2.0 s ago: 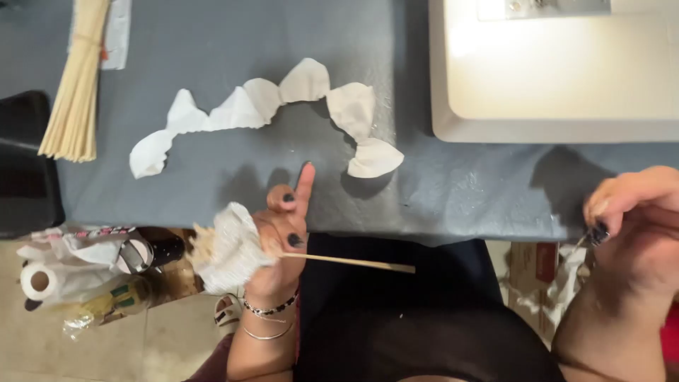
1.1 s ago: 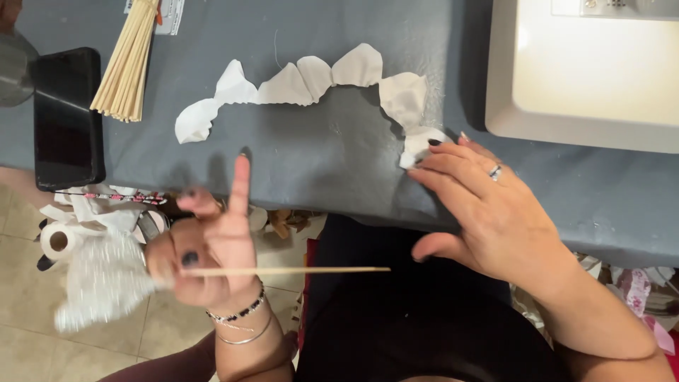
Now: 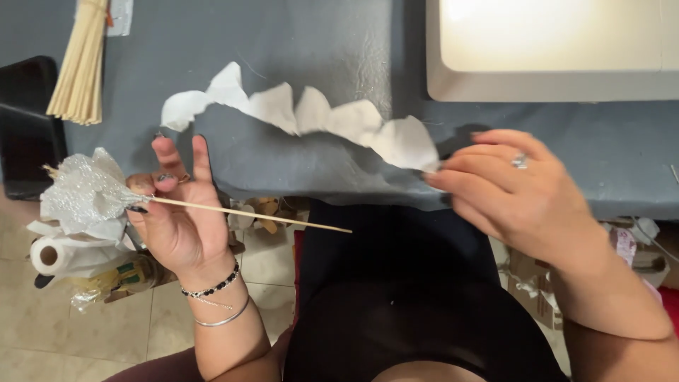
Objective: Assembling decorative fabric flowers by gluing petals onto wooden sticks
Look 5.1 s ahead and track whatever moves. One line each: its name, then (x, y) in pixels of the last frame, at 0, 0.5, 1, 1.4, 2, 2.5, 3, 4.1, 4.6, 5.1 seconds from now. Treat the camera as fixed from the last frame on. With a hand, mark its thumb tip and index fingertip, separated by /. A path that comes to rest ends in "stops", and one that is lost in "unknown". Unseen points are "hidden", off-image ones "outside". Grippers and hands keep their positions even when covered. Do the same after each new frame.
white fabric flower on a wooden stick: (91, 194) (309, 222) (318, 259) (427, 229) (414, 236) (436, 282) (439, 228) (380, 263) (411, 267) (433, 236)
strip of white fabric petals: (312, 110) (518, 150) (541, 129) (543, 136) (534, 151) (537, 148) (545, 142) (552, 136) stops
left hand: (156, 201)/(155, 197) (311, 222)/(347, 241) (325, 236)/(320, 217) (385, 204)/(401, 214) (372, 211)/(390, 219) (420, 258)/(420, 254) (405, 207)/(417, 212) (375, 241)/(369, 247) (396, 245)/(400, 241) (402, 204)/(410, 218)
right hand: (441, 188)/(436, 177) outside/(676, 184) (654, 185)/(655, 178) (437, 165)/(416, 139) (425, 176)/(390, 137) (432, 171)/(405, 147) (459, 171)/(443, 146) outside unknown

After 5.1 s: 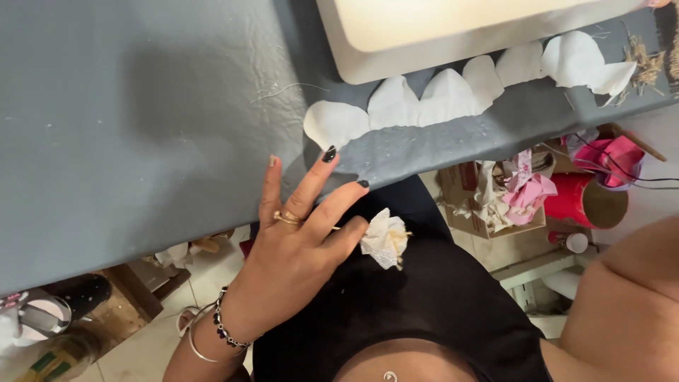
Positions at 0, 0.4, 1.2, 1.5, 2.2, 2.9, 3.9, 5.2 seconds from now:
white fabric flower on a wooden stick: (384, 239) (370, 224) (354, 229) (357, 233) (347, 237) (335, 245) (338, 243) (324, 259)
clear glue bottle with blue label: hidden (569, 66) (425, 105) (388, 97) (348, 117) (323, 135) (399, 103) (495, 123)
left hand: (343, 216)/(356, 227) (329, 214)/(333, 226) (314, 224)/(330, 225) (320, 231)/(336, 224) (316, 235)/(327, 228) (296, 234)/(314, 234) (297, 235)/(311, 233) (287, 248)/(297, 250)

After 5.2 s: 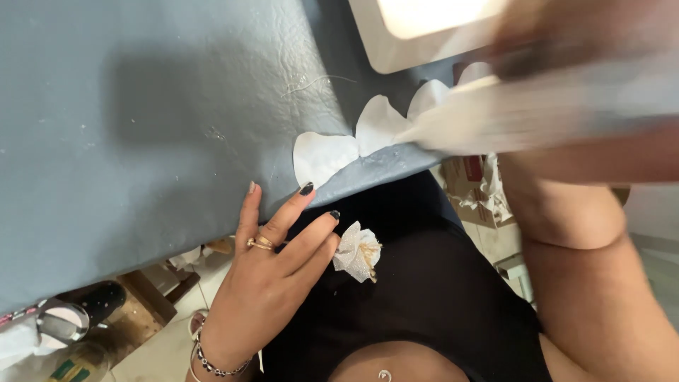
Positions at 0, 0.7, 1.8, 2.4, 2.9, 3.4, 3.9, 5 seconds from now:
white fabric flower on a wooden stick: (356, 251) (358, 249) (358, 247) (357, 247) (357, 250) (358, 246) (355, 246) (337, 259)
clear glue bottle with blue label: (530, 109) (470, 111) (518, 89) (492, 107) (465, 115) (459, 120) (539, 100) (620, 74)
left hand: (319, 242)/(329, 244) (322, 244)/(331, 240) (323, 242)/(334, 240) (323, 242)/(332, 240) (322, 243)/(330, 242) (321, 245)/(331, 239) (317, 243)/(330, 240) (308, 252)/(314, 250)
right hand: (669, 148)/(613, 22) (445, 166)/(432, 91) (541, 142)/(471, 68) (501, 160)/(446, 89) (440, 176)/(430, 89) (420, 188)/(427, 97) (494, 157)/(494, 76) (594, 102)/(574, 60)

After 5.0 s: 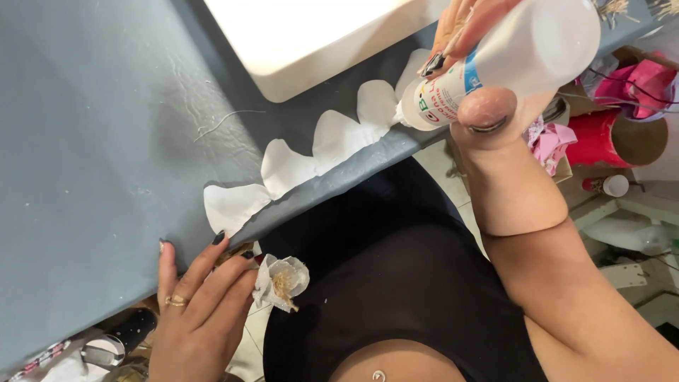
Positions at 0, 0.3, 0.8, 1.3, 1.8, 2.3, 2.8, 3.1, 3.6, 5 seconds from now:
white fabric flower on a wooden stick: (280, 282) (280, 283) (274, 284) (275, 283) (267, 279) (193, 316) (488, 208) (479, 186) (482, 182) (521, 153)
clear glue bottle with blue label: (493, 62) (520, 37) (557, 23) (590, 24) (617, 32) (546, 37) (543, 34) (567, 27) (635, 13) (640, 13)
left hand: (248, 280)/(255, 277) (248, 280)/(256, 277) (231, 282)/(244, 281) (245, 283)/(257, 275) (241, 282)/(253, 279) (188, 322)/(182, 309) (433, 190)/(445, 204) (428, 175)/(436, 187) (429, 169)/(443, 179) (477, 141)/(476, 158)
right hand: (464, 100)/(455, 51) (489, 61)/(501, 22) (585, 29)/(540, 1) (627, 19)/(568, 15) (645, 50)/(595, 15) (580, 48)/(518, 14) (564, 16)/(527, 4) (595, 48)/(523, 11) (677, 56)/(579, 4) (602, 89)/outside

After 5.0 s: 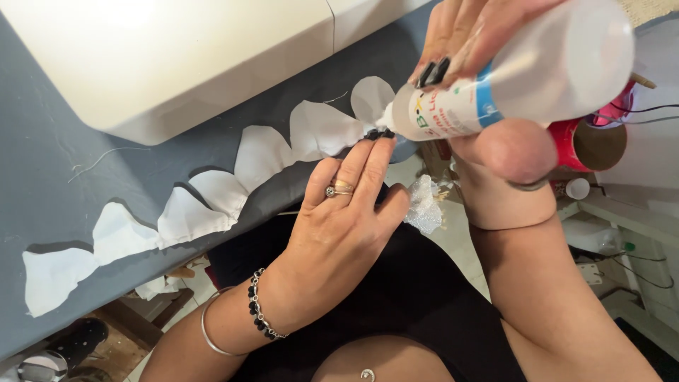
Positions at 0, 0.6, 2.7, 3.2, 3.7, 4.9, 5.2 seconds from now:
white fabric flower on a wooden stick: (423, 204) (428, 204) (265, 313) (97, 374) outside (70, 346) (77, 329)
strip of white fabric petals: (221, 193) (221, 193) (221, 193) (221, 193) (221, 193) (192, 231) (205, 225)
left hand: (379, 190)/(381, 206) (385, 188)/(385, 204) (229, 284)/(238, 263) outside/(71, 361) outside (95, 358)/(95, 344) (102, 339)/(114, 342)
right hand: (475, 161)/(440, 31) (500, 152)/(467, 66) unknown

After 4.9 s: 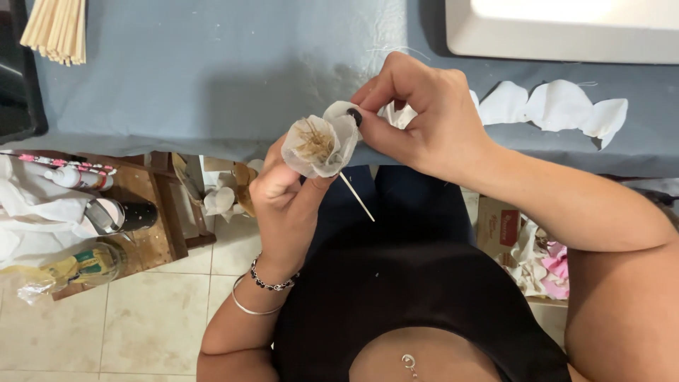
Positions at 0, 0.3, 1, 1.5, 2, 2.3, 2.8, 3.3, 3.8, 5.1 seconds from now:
white fabric flower on a wooden stick: (319, 146) (325, 140) (352, 147) (357, 154) (353, 152) (337, 144) (346, 149) (329, 142) (341, 145) (380, 144)
strip of white fabric petals: (472, 108) (490, 107) (496, 103) (481, 104) (483, 105) (477, 111) (491, 109) (490, 112) (487, 123) (505, 127)
left hand: (331, 165)/(327, 159) (338, 156)/(330, 169) (347, 157)/(343, 168) (351, 161)/(350, 158) (344, 162)/(338, 158) (337, 157)/(335, 169) (338, 163)/(340, 158) (337, 154)/(336, 146) (336, 153)/(330, 186) (339, 171)/(346, 150)
right hand: (358, 112)/(372, 115) (374, 111)/(382, 107) (385, 109)/(360, 108) (380, 119)/(362, 123) (385, 118)/(358, 120) (403, 146)/(350, 99) (359, 160)/(345, 126) (363, 130)/(356, 122) (371, 158)/(358, 129) (391, 157)/(372, 128)

